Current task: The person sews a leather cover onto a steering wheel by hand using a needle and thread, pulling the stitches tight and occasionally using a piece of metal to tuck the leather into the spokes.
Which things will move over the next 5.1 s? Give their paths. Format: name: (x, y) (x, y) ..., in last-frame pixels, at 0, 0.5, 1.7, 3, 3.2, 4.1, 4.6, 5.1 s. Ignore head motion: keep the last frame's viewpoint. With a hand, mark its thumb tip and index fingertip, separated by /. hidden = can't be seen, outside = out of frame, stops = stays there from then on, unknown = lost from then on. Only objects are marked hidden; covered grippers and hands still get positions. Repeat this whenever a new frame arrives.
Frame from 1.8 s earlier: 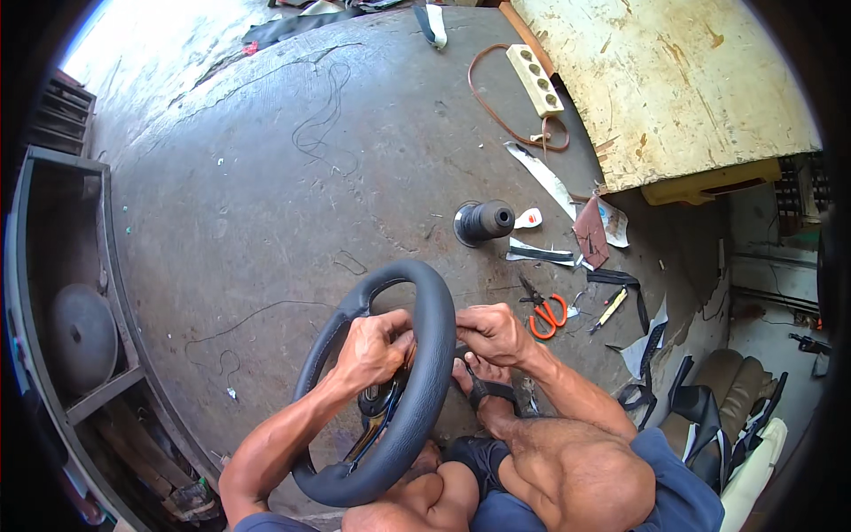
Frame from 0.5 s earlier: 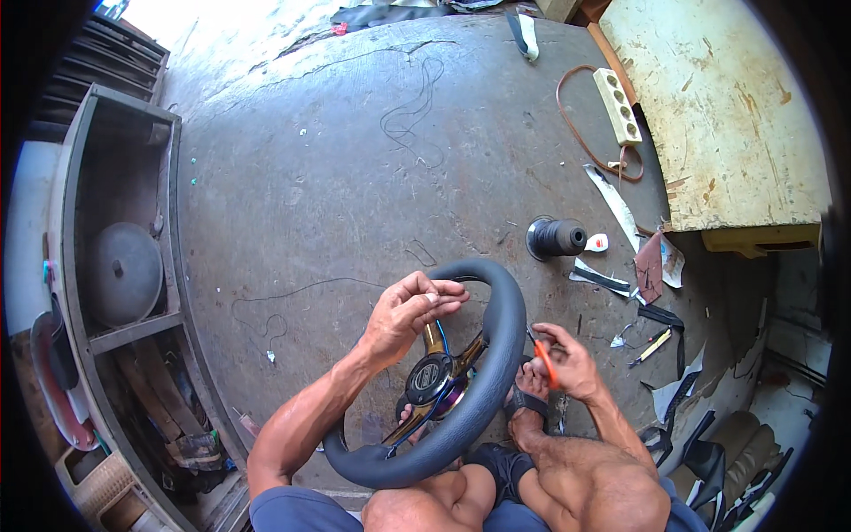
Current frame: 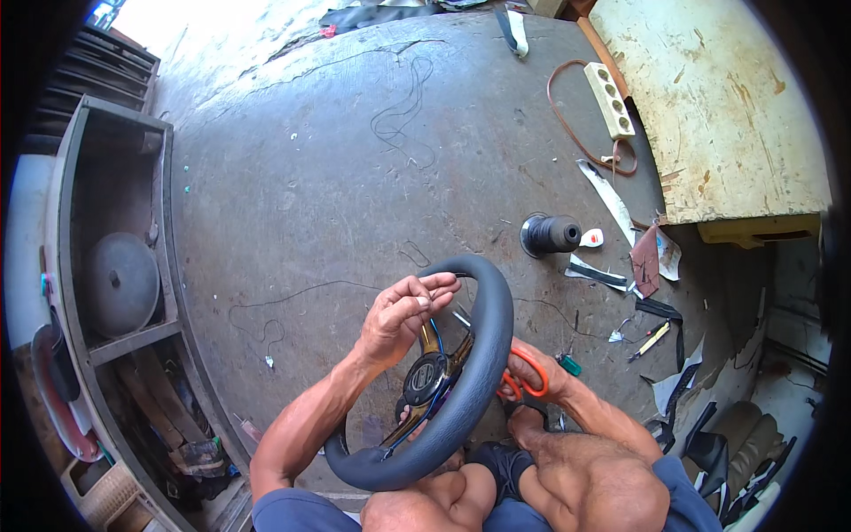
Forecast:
orange-handled scissors: (512, 364) (510, 358) (528, 366) (624, 341) stops
green lighter: (569, 364) (569, 364) hidden (517, 326) (510, 320) (503, 324) (526, 316) (541, 326)
left hand: (425, 299)/(429, 302) (440, 307)/(439, 310) (446, 308)/(451, 312) (462, 320)/(455, 325) stops
right hand: (506, 363)/(483, 350) (493, 358)/(472, 335) (511, 361)/(507, 328) (489, 305)/(477, 330) (487, 301)/(472, 326) (482, 308)/(471, 328) (474, 324)/(468, 311) (510, 335)/(517, 311)

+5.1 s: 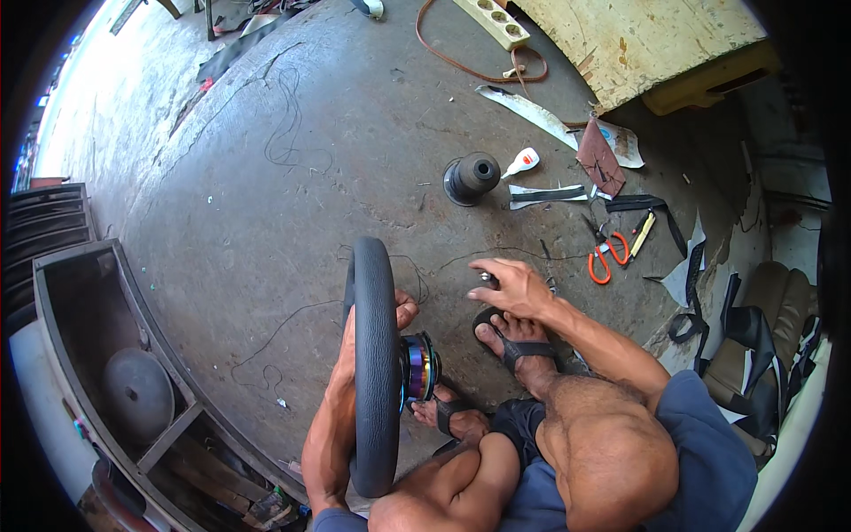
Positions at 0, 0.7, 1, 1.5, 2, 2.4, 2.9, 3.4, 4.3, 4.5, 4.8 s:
black leather steering wheel: (380, 367) (403, 369) (397, 364) (408, 359) (420, 355) (431, 355) (437, 351) (408, 356) (412, 355) (412, 358) (418, 360)
green lighter: (488, 279) (507, 278) stops
small white glue bottle: (523, 162) (524, 184) (530, 206) (525, 195) (525, 195) (525, 195) (525, 195) (525, 195) (512, 193) (531, 189) (532, 191)
left hand: (412, 307)/(409, 313) (371, 316)/(368, 309) (354, 304)/(355, 299) (341, 305)/(351, 300) (356, 308)/(348, 289) (283, 306)/(283, 306) (266, 324)/(266, 327) (356, 305)/(355, 286) (350, 301)/(343, 288) (359, 303)/(356, 286) (377, 305)/(376, 292)
right hand: (475, 294)/(474, 265) (535, 190)/(530, 174) (536, 215)/(536, 197) (401, 286)/(391, 259) (425, 253)/(422, 251) (454, 250)/(454, 245) (457, 220)/(466, 216) (459, 224)/(467, 218) (516, 208)/(509, 189) (545, 195)/(530, 170) (541, 200)/(530, 177)

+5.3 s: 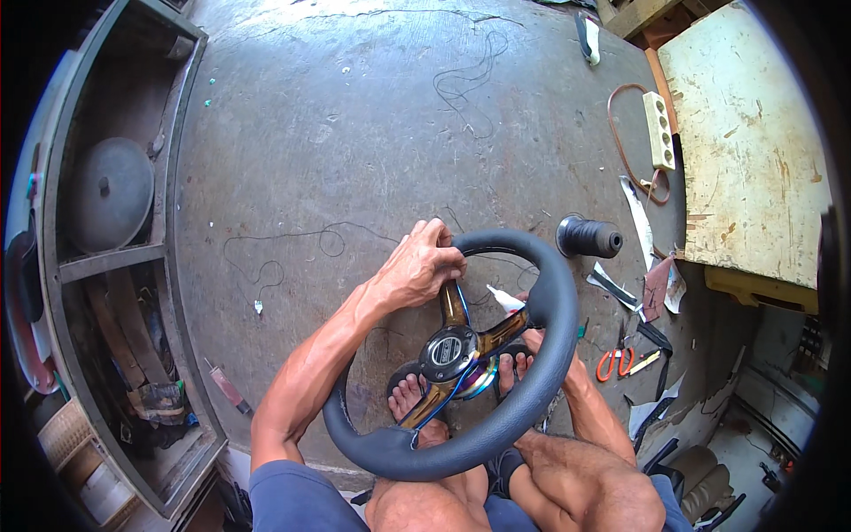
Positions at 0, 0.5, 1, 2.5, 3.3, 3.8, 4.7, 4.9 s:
black leather steering wheel: (449, 354) (450, 357) (455, 356) (446, 354) (423, 341) (376, 336) (399, 317) (388, 313)
small white glue bottle: (508, 301) (496, 300) (496, 299) (586, 283) stops
left hand: (456, 279)/(461, 268) (456, 279)/(458, 269) (461, 278)/(460, 271) (453, 278)/(456, 268) (455, 279)/(459, 272) (436, 277)/(436, 270) (430, 246)/(427, 238) (425, 243)/(420, 241)
right hand: (519, 326)/(522, 314) (498, 308)/(504, 299) (496, 306)/(503, 298) (529, 296)/(527, 281) (466, 286)/(463, 265) (480, 359)/(478, 353) (503, 334)/(495, 329) (504, 330)/(497, 327)

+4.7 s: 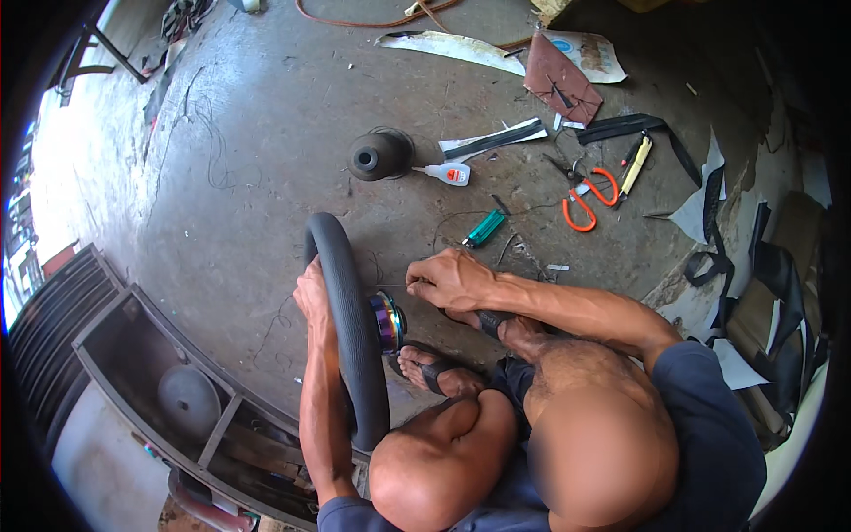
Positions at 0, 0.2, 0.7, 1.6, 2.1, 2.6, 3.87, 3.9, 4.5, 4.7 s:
black leather steering wheel: (351, 330) (348, 333) (336, 338) (341, 341) (355, 334) stops
left hand: (325, 267)/(325, 257) (323, 266)/(326, 261) (300, 275)/(300, 262) (287, 303)/(278, 277) (310, 287)/(299, 260) (315, 279)/(309, 277) (272, 304)/(270, 305) (271, 305)/(270, 306) (263, 293)/(269, 293) (271, 294)/(276, 296)
right hand: (410, 292)/(410, 287) (411, 287)/(412, 282) (408, 290)/(410, 286) (407, 296)/(413, 292) (425, 284)/(429, 279) (431, 277)/(435, 274) (451, 209)/(460, 208) (452, 208)/(460, 207) (441, 198)/(446, 193) (445, 194)/(449, 192)

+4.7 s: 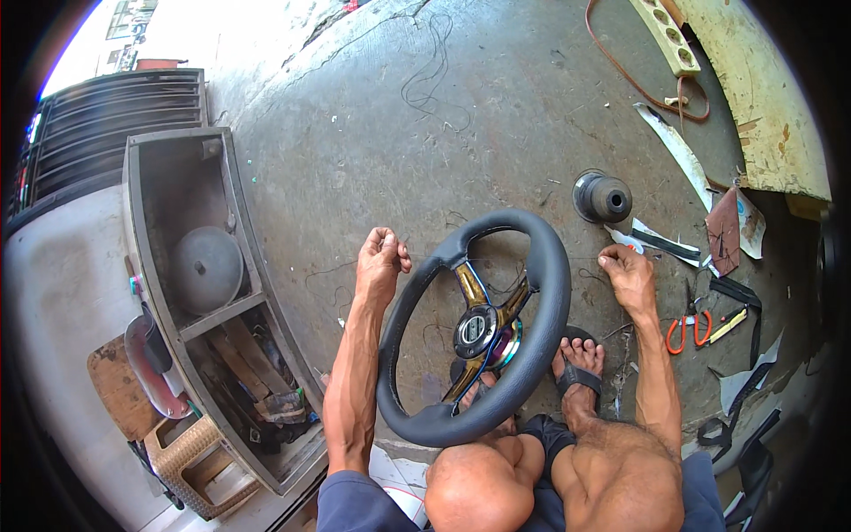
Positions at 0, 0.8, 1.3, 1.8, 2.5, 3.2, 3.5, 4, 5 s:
black leather steering wheel: (475, 330) (475, 330) (475, 330) (434, 319) (402, 301) (371, 288) (371, 291) (374, 293) (378, 298)
long white leather strip: (679, 152) (679, 152) (679, 152) (679, 152) (704, 161) (490, 265) (489, 282) (499, 274) (475, 255)
left hand: (391, 230)/(394, 235) (394, 232)/(398, 238) (369, 271)/(367, 265) (338, 398)/(383, 387) (304, 375)/(349, 374) (284, 348)/(315, 341) (287, 349)/(318, 342) (293, 350)/(318, 340) (292, 356)/(331, 357)
right hand: (604, 258)/(605, 257) (617, 252)/(620, 251) (706, 281)/(711, 262) (721, 228)/(734, 227) (722, 188)/(724, 181) (499, 266)/(501, 247) (495, 276)/(489, 257) (524, 284)/(511, 270) (480, 295)/(484, 255)

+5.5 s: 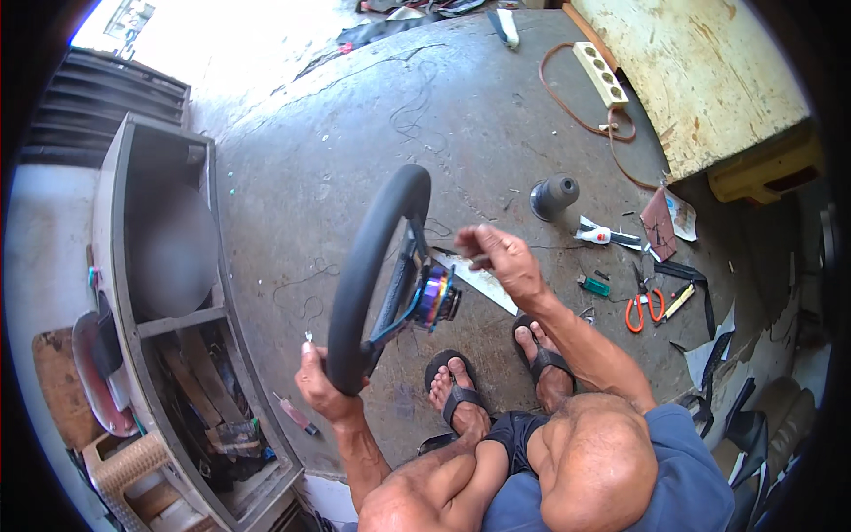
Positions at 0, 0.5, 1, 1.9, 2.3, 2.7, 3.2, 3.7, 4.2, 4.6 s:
black leather steering wheel: (386, 282) (419, 325) (419, 380) (410, 402) stops
needle with black thread: hidden hidden hidden (417, 312) (429, 302) (531, 226) (658, 192) (646, 214) (578, 272) (554, 297)
left hand: (301, 349)/(342, 358) (439, 378)/(450, 375) (465, 476)/(496, 426) (422, 397)/(422, 393) (418, 331)/(416, 320) (373, 338)/(376, 336) (373, 332)/(378, 329) (390, 342)/(385, 338) (397, 339)/(393, 324) (397, 350)/(393, 331)
right hand: (478, 233)/(461, 234) (396, 276)/(411, 219) (418, 443)/(386, 356) (433, 332)/(422, 316) (437, 291)/(436, 282) (542, 227)/(542, 217) (675, 189)/(675, 186) (655, 214)/(655, 211) (588, 276)/(586, 270) (562, 301)/(561, 292)

